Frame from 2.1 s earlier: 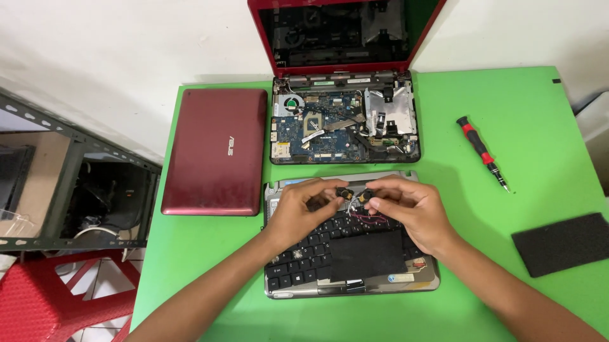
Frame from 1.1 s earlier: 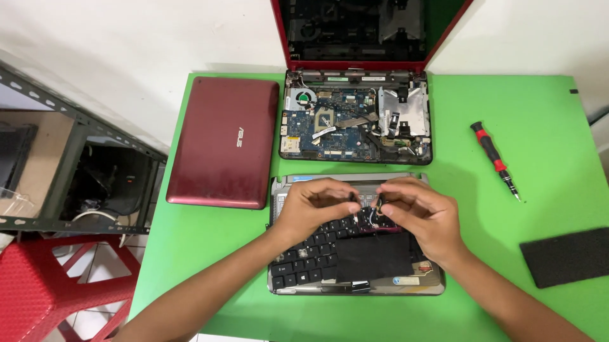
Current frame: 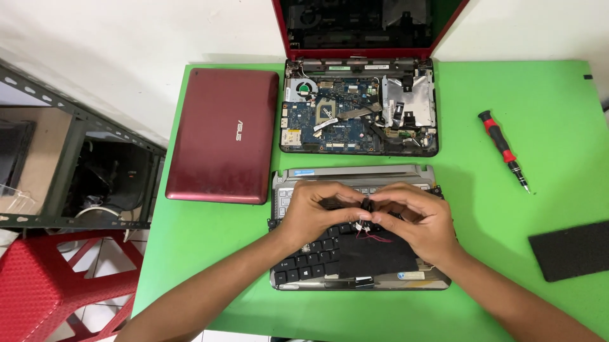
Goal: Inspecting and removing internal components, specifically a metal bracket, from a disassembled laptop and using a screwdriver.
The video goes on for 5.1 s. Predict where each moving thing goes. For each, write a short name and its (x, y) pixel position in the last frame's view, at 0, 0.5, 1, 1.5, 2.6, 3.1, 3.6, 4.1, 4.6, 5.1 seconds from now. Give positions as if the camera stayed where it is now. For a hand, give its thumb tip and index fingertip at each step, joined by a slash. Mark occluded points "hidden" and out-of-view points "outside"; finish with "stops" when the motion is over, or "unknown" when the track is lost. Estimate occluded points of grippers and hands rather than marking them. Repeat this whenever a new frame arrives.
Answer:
small black speaker with wires: (365, 203) (365, 203) (367, 202) (366, 201) (371, 204) (371, 200) (368, 201) (368, 198) (369, 196) (361, 189)
small black speaker with wires: (371, 204) (371, 204) (372, 203) (372, 202) (378, 196) (376, 196) (373, 197) (374, 195) (375, 193) (386, 188)
left hand: (375, 218)/(370, 200) (372, 215)/(369, 198) (372, 216)/(369, 199) (371, 213)/(367, 198) (367, 206)/(376, 194) (367, 209)/(371, 190) (370, 216)/(370, 190) (369, 215)/(371, 187) (366, 208)/(369, 187) (358, 196)/(360, 180)
right hand: (374, 216)/(373, 196) (375, 214)/(374, 196) (375, 214)/(374, 195) (374, 214)/(374, 195) (380, 206)/(381, 191) (377, 208)/(379, 190) (379, 207)/(378, 189) (379, 205)/(377, 188) (378, 205)/(380, 186) (386, 196)/(387, 180)

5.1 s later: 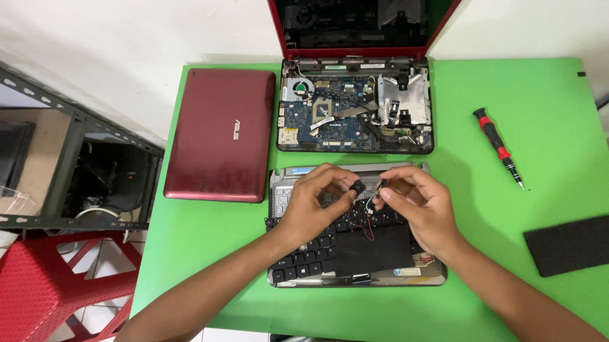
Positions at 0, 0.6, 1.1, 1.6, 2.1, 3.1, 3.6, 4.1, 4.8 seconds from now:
small black speaker with wires: (358, 187) (352, 172) (355, 178) (348, 176) (358, 161) stops
small black speaker with wires: (383, 185) (397, 174) (389, 174) (400, 163) (388, 91) (352, 81) (328, 82) (320, 93) (340, 107)
left hand: (354, 193)/(356, 177) (348, 197)/(354, 167) (355, 202)/(363, 172) (334, 184)/(346, 161) (334, 187)/(343, 168) (335, 186)/(341, 174) stops
right hand: (383, 194)/(383, 178) (395, 180)/(400, 170) (392, 181)/(387, 169) (405, 167)/(397, 153) (396, 93)/(390, 81) (338, 85)/(335, 78) (316, 88)/(312, 83) (311, 101)/(305, 98) (329, 116)/(329, 114)

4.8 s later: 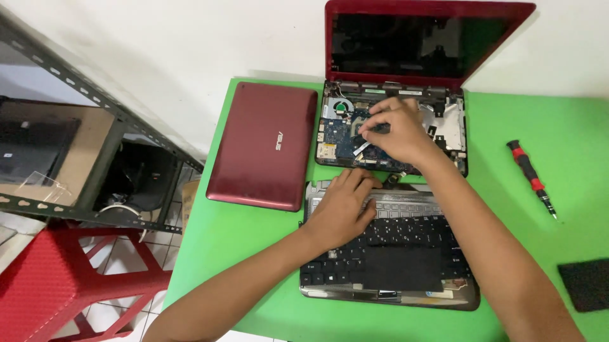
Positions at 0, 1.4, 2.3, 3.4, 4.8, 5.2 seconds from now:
small black speaker with wires: (378, 128) (410, 145) (447, 148) (457, 157) stops
right hand: (367, 135)/(366, 133) (405, 145)/(399, 145) (445, 152)/(444, 149) (467, 154)/(458, 155) (468, 151)/(462, 151) (461, 165)/(464, 155)

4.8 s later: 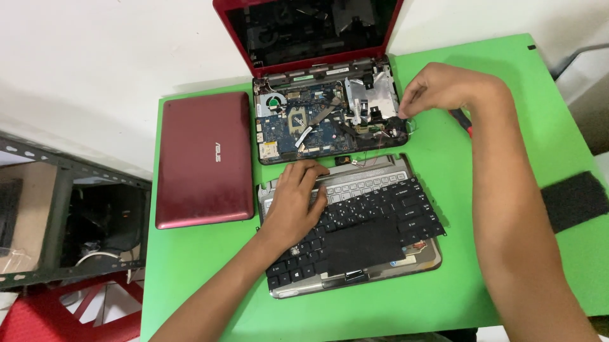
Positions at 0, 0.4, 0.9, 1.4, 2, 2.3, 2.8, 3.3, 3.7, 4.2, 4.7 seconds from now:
small black speaker with wires: (396, 123) (394, 122) (395, 119) (391, 106) (390, 104) (390, 105) (322, 152) (327, 190) (328, 191) (328, 188) hidden
metal drive bracket with black film: (370, 97) (370, 97) (370, 97) (370, 97) (370, 97) (370, 97) (370, 97) (370, 97) (370, 98) (373, 54) (302, 153)
left hand: (323, 187)/(327, 173) (321, 189)/(328, 175) (324, 187)/(328, 173) (324, 188)/(328, 172) (324, 188)/(328, 172) (322, 189)/(328, 175) (320, 184)/(318, 165) (323, 182)/(321, 179) (323, 182)/(324, 180) (322, 181)/(322, 178) (246, 155)/(282, 151)
right hand: (403, 115)/(400, 116) (401, 130)/(404, 119) (403, 124)/(401, 118) (396, 114)/(399, 107) (392, 113)/(398, 104) (394, 117)/(398, 106) (328, 157)/(326, 159) (360, 102)/(358, 89) (368, 99)/(387, 68) (382, 44)/(400, 33) (320, 180)/(318, 170)

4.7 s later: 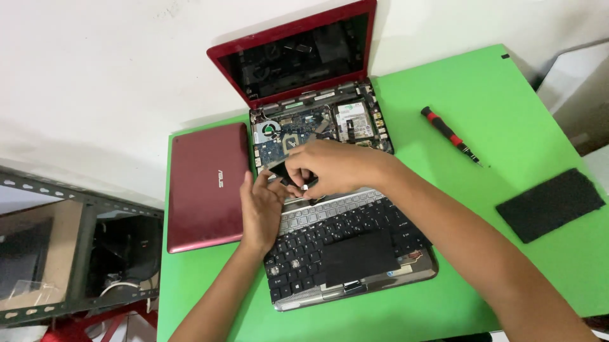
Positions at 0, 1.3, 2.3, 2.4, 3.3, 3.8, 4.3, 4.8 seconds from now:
metal drive bracket with black film: (290, 173) (301, 166) (295, 167) (294, 167) (308, 172) (310, 175) (319, 160) (337, 172)
left hand: (243, 179)/(276, 172) (297, 184)/(305, 187) (289, 182)/(281, 164) (288, 182)/(281, 164) (285, 181)/(281, 169) (288, 184)/(283, 180) (308, 194)/(274, 152) (315, 196)/(316, 176)
right hand: (308, 196)/(306, 187) (317, 137)/(309, 144) (316, 153)/(299, 146) (314, 154)/(298, 146) (330, 140)/(311, 139) (325, 151)/(312, 146) (339, 139)/(326, 112) (369, 168)/(354, 164)

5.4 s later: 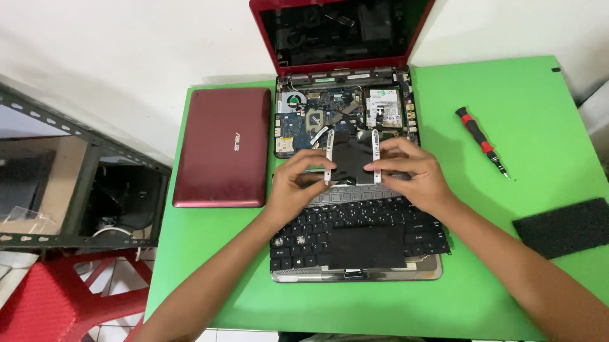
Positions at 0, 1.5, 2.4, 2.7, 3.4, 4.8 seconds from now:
metal drive bracket with black film: (353, 158) (353, 162) (348, 155) (351, 163) (346, 171) (349, 155)
left hand: (332, 181)/(334, 164) (334, 187)/(331, 184) (325, 170)/(317, 141) (327, 170)/(325, 158) (334, 180)/(329, 151) (326, 170)/(332, 155)
right hand: (377, 177)/(370, 164) (374, 183)/(376, 184) (379, 174)/(377, 151) (368, 179)/(367, 177) (373, 171)/(370, 174) (377, 168)/(370, 165)

